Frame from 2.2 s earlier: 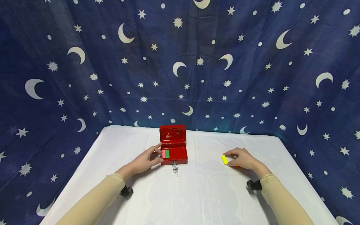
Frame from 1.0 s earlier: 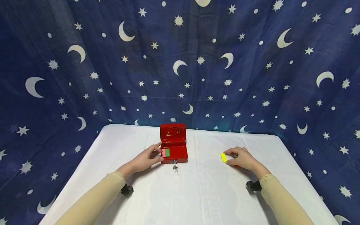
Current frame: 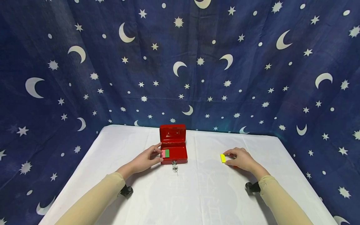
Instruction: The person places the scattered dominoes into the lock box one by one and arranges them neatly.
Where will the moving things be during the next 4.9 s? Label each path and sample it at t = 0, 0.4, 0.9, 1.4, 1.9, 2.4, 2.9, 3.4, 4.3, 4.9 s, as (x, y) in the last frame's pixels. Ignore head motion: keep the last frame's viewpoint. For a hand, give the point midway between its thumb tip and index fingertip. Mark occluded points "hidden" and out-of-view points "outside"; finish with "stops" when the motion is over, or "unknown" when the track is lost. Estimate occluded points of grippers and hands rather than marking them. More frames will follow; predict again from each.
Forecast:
yellow domino: (223, 158) (222, 157) (215, 153) (203, 151) (193, 150) (185, 150) (181, 150) (176, 149) (172, 152) (172, 152)
right hand: (226, 160) (225, 159) (217, 154) (206, 152) (196, 151) (188, 152) (183, 151) (179, 151) (174, 153) (174, 154)

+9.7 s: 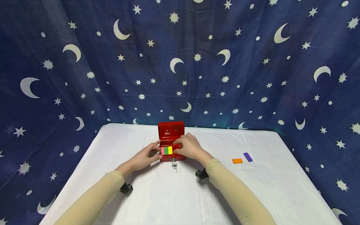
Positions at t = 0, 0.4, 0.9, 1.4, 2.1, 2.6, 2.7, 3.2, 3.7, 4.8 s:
right hand: (175, 149) (177, 150) (182, 150) (187, 151) (190, 150) (198, 150) (200, 150) (212, 150) (221, 151) (243, 152)

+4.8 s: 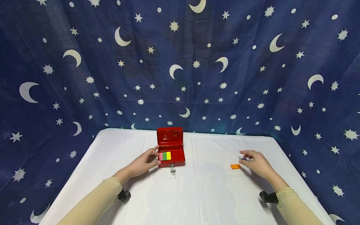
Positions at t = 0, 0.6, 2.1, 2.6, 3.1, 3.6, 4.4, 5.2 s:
right hand: (241, 157) (248, 161) (248, 163) stops

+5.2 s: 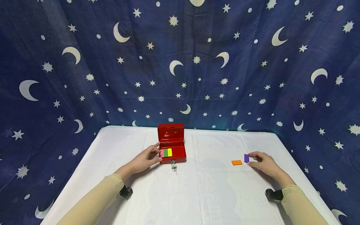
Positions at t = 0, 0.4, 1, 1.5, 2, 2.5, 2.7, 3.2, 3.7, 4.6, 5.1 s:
purple domino: (246, 158) (246, 158) (246, 158) (246, 158) (246, 158) (244, 154) (238, 152) (222, 149) (212, 150) (198, 148) (192, 148)
right hand: (250, 161) (250, 161) (250, 161) (250, 161) (250, 161) (247, 156) (241, 153) (225, 151) (215, 151) (201, 149) (195, 149)

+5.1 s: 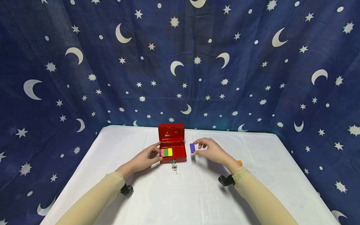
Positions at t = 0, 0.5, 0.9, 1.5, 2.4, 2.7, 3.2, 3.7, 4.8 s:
purple domino: (192, 148) (187, 149) (184, 149) (180, 148) (176, 149) (175, 150) stops
right hand: (195, 149) (190, 151) (186, 150) (182, 149) (178, 150) (178, 151) stops

